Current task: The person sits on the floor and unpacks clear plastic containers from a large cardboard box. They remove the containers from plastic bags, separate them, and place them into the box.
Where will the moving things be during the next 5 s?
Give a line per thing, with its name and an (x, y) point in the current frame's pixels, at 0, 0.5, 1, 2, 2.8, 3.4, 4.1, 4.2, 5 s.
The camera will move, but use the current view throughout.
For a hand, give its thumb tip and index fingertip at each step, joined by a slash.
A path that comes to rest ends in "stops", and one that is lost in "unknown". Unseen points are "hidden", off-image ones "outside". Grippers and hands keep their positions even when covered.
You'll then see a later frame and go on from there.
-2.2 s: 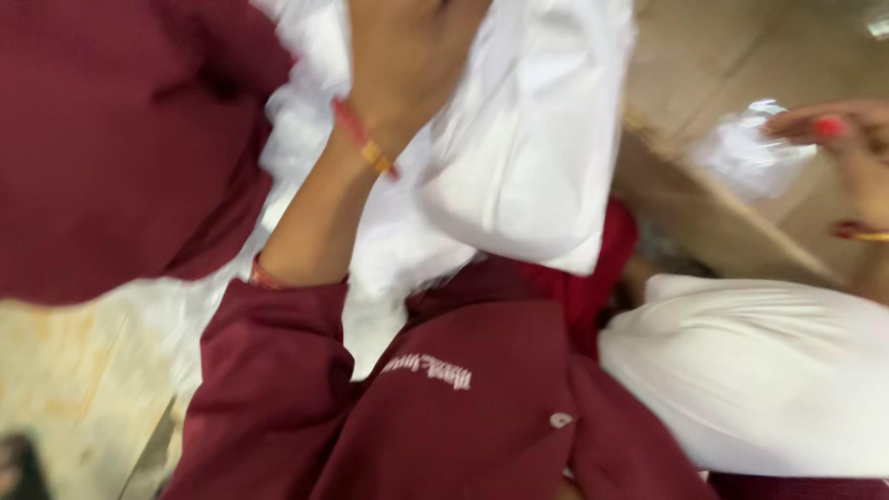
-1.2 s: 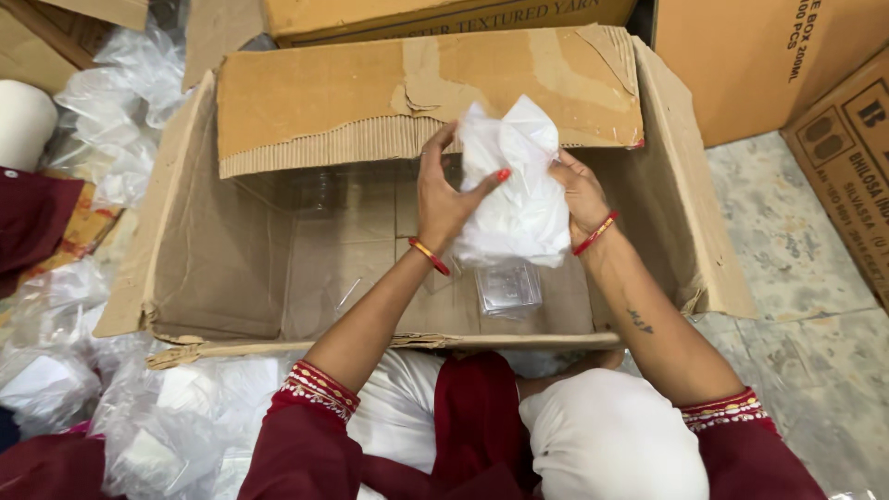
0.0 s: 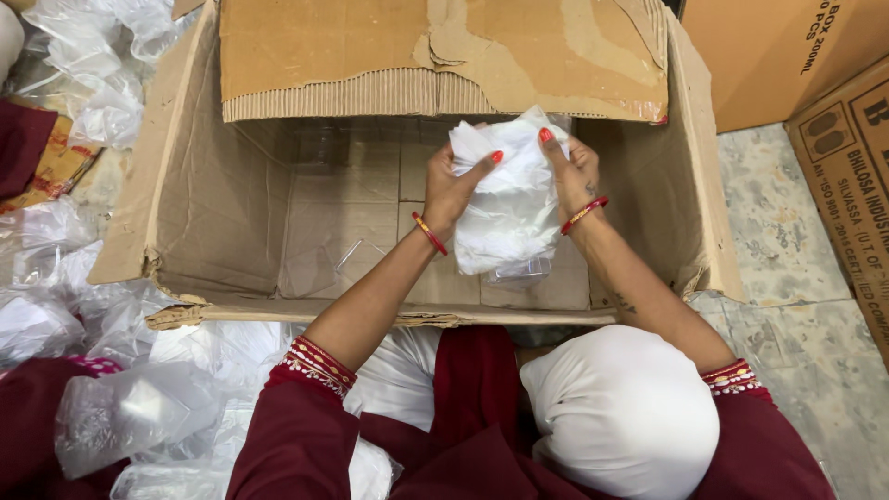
clear plastic bag with white wrapping sheets: (506, 192) (516, 188) (518, 187) (500, 223) (493, 197) (479, 196) (493, 201) (497, 213) (492, 229)
left hand: (498, 156)/(490, 146) (485, 149)/(481, 141) (497, 155)/(494, 146) (478, 152)/(488, 152) (490, 148)/(488, 140) (482, 143)/(477, 141) (451, 136)/(469, 140) (466, 159)/(481, 167) (497, 185)/(505, 181)
right hand: (548, 140)/(539, 146) (563, 130)/(562, 144) (561, 130)/(562, 128) (470, 147)/(484, 154) (521, 122)/(519, 140) (501, 148)/(502, 147) (581, 101)/(567, 109) (589, 122)/(572, 109) (547, 171)/(538, 163)

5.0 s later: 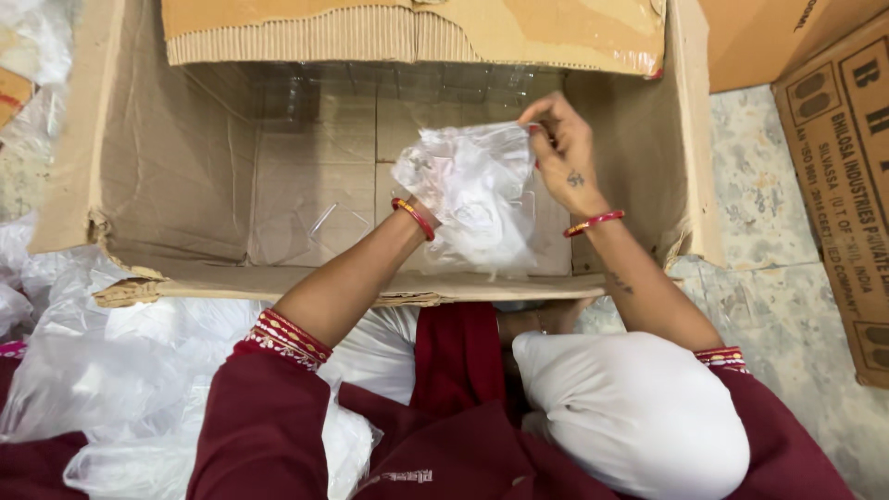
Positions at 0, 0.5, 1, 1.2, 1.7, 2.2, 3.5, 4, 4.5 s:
clear plastic bag with white wrapping sheets: (475, 192) (513, 179) outside outside (380, 149) (490, 150) (482, 164) (474, 214) (477, 222)
left hand: (481, 145)/(488, 141) (496, 115)/(506, 120) (18, 314)/(16, 312) (98, 333)/(77, 374) (439, 67)/(433, 52) (496, 98)/(497, 76) (483, 89)/(492, 102) (479, 178)/(478, 192) (473, 176)/(471, 182)
right hand: (533, 130)/(524, 120) (571, 96)/(553, 86) (529, 111)/(525, 113) (512, 130)/(508, 130) (523, 100)/(484, 106) (539, 98)/(527, 94) (525, 93)/(514, 102) (529, 167)/(519, 141) (514, 210)/(509, 176)

